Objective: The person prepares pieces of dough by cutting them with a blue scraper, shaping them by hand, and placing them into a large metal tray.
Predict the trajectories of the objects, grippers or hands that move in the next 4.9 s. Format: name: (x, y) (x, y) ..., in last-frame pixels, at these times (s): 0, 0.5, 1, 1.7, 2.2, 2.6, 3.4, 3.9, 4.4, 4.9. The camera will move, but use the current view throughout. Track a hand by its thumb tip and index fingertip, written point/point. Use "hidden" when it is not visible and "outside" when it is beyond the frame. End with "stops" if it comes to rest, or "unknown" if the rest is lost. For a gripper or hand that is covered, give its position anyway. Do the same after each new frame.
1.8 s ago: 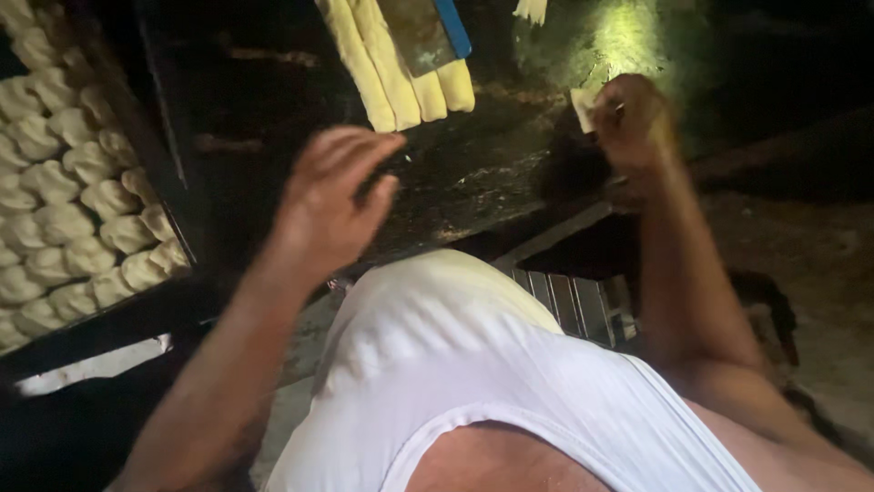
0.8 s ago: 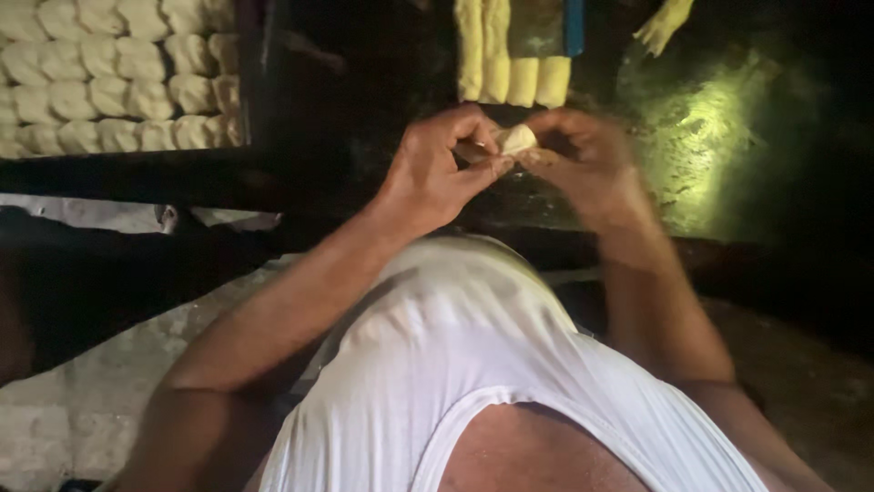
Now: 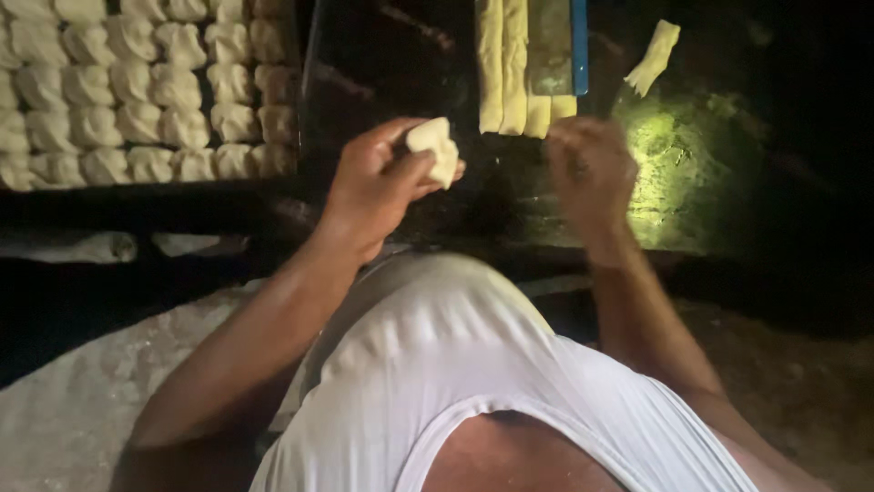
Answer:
small dough piece: (433, 148) (437, 159) (450, 163) (358, 38) hidden hidden hidden hidden hidden hidden
long dough strip: (564, 107) (564, 107) (564, 107) (564, 107) (564, 107) (564, 107) (507, 41) (588, 153) (560, 164) (567, 167)
left hand: (438, 157)/(448, 131) (434, 165)/(446, 139) (457, 171)/(467, 158) (316, 181)/(289, 121) (305, 206)/(302, 169) (300, 194)/(306, 167) (394, 187)/(393, 167) (501, 181)/(516, 146) (507, 169)/(503, 172) (503, 169)/(503, 171)
right hand: (556, 142)/(556, 138) (613, 122)/(612, 113) (463, 205)/(475, 185) (383, 20)/outside outside outside outside (640, 150)/(666, 120) (613, 175)/(626, 146) (591, 185)/(598, 153)

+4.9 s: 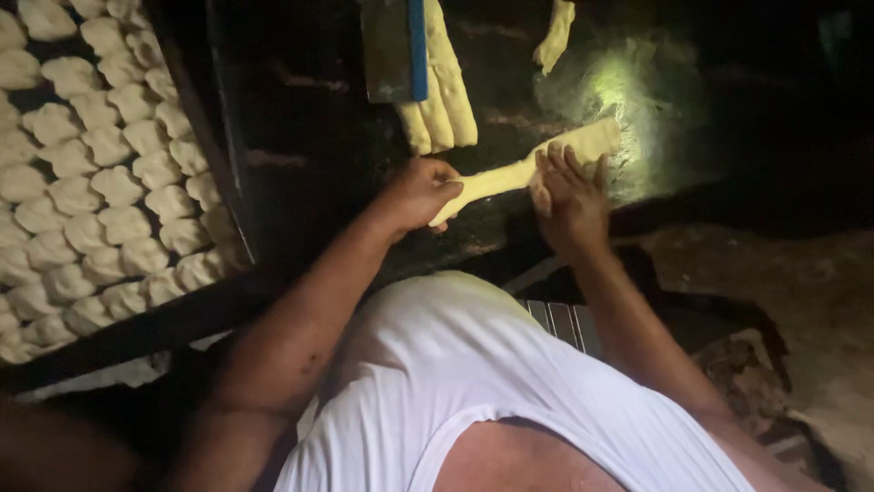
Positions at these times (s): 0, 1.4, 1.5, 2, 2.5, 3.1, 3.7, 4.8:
blue-handled dough scraper: (395, 49) (395, 49) (395, 49) (395, 49) (464, 97) (556, 159) (620, 121) (396, 86)
long dough strip: (519, 172) (572, 159) (572, 158) (572, 151) (535, 159) hidden hidden hidden
small dough piece: hidden hidden hidden hidden hidden (422, 202) (422, 202) (425, 182)
left hand: (460, 187)/(462, 187) (458, 209)/(452, 198) (454, 207)/(449, 190) (446, 184)/(438, 163) (420, 189)/(417, 161) (417, 194)/(416, 166) (388, 196)/(387, 174) (397, 191)/(385, 157)
right hand: (548, 180)/(547, 147) (502, 233)/(480, 200) (497, 233)/(476, 203) (500, 120)/(501, 108) unknown

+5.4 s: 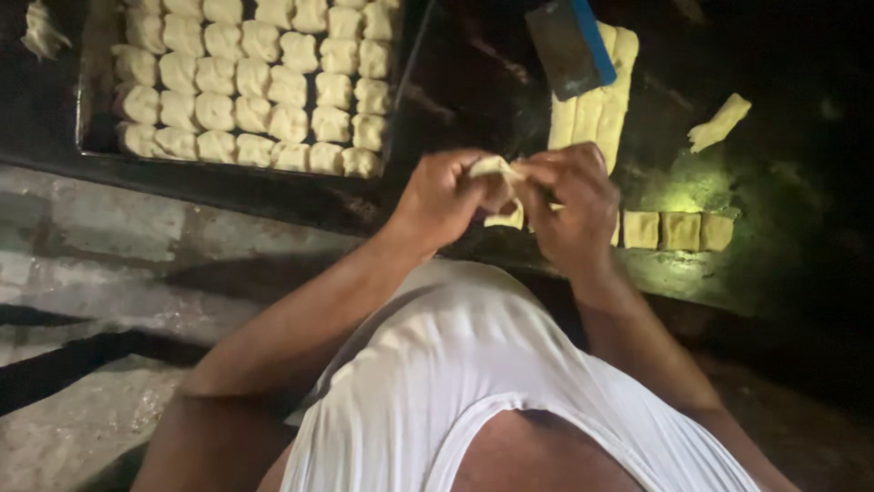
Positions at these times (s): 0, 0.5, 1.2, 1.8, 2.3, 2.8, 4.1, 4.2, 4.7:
short ragged dough scrap: (720, 122) (720, 122) (720, 122) (720, 122) (720, 122) (720, 122) (711, 85) (707, 87) (489, 38)
small dough piece: (494, 172) (542, 174) (510, 160) (492, 175) (490, 169) hidden hidden hidden hidden
small dough piece: (505, 216) (505, 216) (505, 216) (505, 216) (505, 216) (505, 216) (471, 191) (474, 190) (429, 99)
left hand: (492, 182)/(508, 174) (532, 187)/(523, 181) (511, 173)/(520, 183) (485, 166)/(500, 178) (482, 185)/(470, 113) (424, 182)/(423, 136) (466, 194)/(469, 183) (471, 195)/(472, 180) (432, 112)/(425, 86)
right hand: (509, 183)/(515, 164) (545, 171)/(551, 153) (506, 224)/(525, 185) (493, 235)/(509, 183) (500, 173)/(497, 147) outside (698, 93)/(707, 89) (690, 97)/(699, 93) (518, 95)/(506, 87)

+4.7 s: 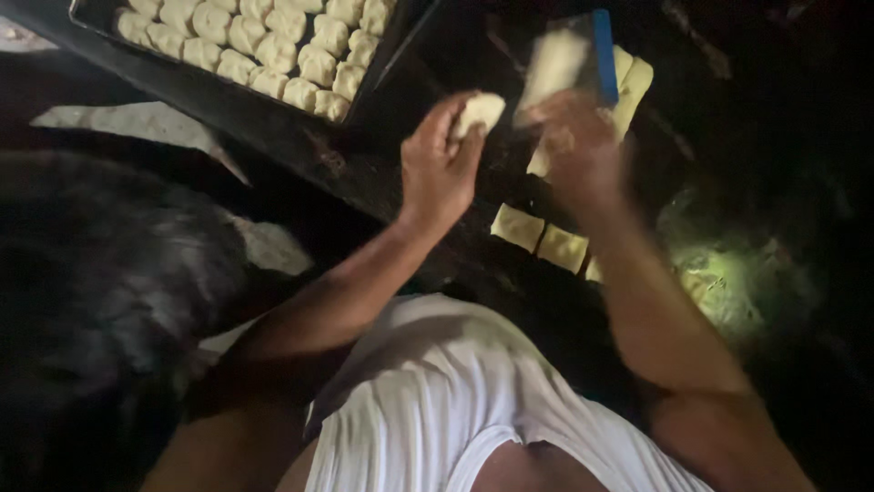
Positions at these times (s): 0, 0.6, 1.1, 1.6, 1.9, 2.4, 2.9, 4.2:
short ragged dough scrap: (553, 68) (478, 148) stops
small dough piece: (478, 115) (523, 162) (519, 187) (544, 196) (540, 182) (511, 187) hidden hidden
small dough piece: (518, 227) (518, 227) (518, 227) (518, 227) (518, 227) (518, 227) (505, 232) outside
left hand: (479, 128)/(476, 102) (500, 151)/(499, 140) (516, 189)/(523, 191) (537, 208)/(527, 196) (539, 209)/(530, 170) (503, 192)/(506, 193) (459, 131)/(474, 88) (495, 44)/(497, 17)
right hand: (560, 124)/(550, 114) (532, 166)/(525, 149) (534, 192)/(536, 180) (557, 186)/(560, 160) (551, 169)/(557, 159) (525, 197)/(526, 190) (514, 224)/(515, 217) (581, 84)/(599, 46)

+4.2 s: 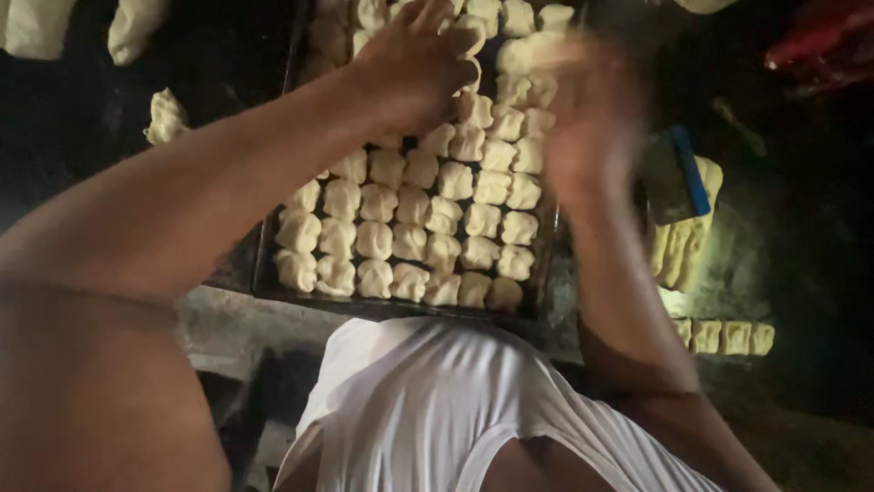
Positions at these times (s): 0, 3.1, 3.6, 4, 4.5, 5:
large metal tray of dough pieces: (417, 150) (392, 61) (411, 38) (419, 19) (465, 83) (472, 88)
left hand: (458, 109)/(458, 86) (219, 67)/(215, 31) (225, 80)/(214, 37) (271, 89)/(255, 33) (406, 175)/(394, 110) (418, 182)/(374, 95)

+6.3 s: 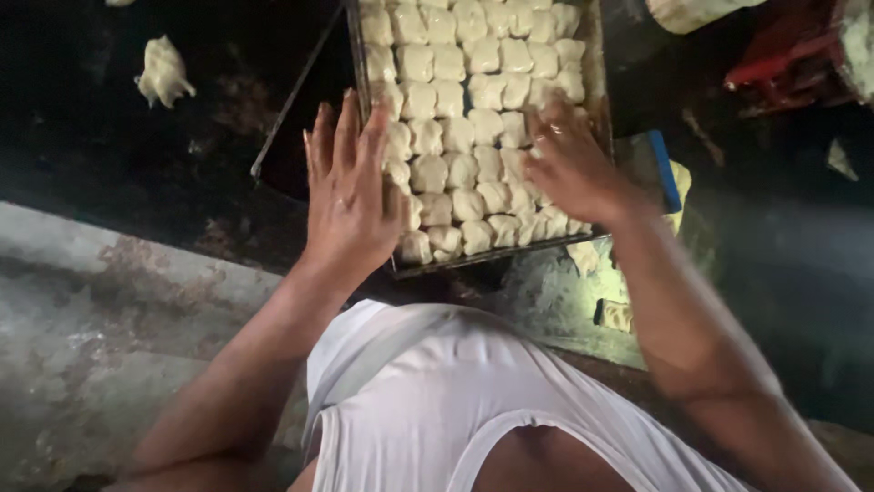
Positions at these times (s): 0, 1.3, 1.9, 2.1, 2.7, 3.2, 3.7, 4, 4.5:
large metal tray of dough pieces: (481, 120) (477, 112) (469, 104) (463, 109) (461, 129) (462, 125) (451, 127) (456, 132) (766, 136)
left hand: (389, 178)/(378, 96) (384, 158)/(357, 102) (390, 182)/(338, 111) (401, 197)/(336, 118) (388, 202)/(342, 119) (382, 190)/(345, 113) (376, 188)/(339, 112) (380, 176)/(352, 106) (654, 220)/(640, 124)
right hand: (526, 155)/(540, 94) (417, 209)/(418, 219) (378, 62)/(380, 93) outside/(368, 7) outside (518, 115)/(528, 107) (571, 214)/(603, 180) (568, 217)/(569, 207) (807, 279)/(771, 253)

